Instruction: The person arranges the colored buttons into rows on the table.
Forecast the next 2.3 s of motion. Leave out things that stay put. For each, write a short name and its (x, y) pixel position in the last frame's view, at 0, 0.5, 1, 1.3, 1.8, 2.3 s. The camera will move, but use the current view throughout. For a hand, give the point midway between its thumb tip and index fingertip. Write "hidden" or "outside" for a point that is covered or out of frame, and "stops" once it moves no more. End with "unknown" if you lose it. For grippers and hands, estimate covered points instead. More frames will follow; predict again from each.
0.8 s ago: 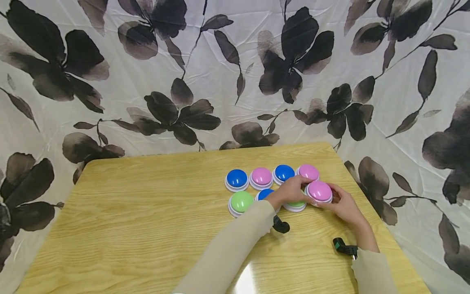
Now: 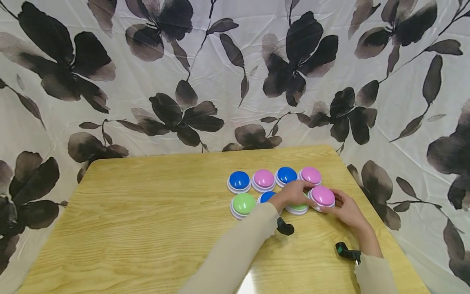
left hand: (309, 194) (309, 194) (309, 195) (309, 195) (307, 196) (301, 187)

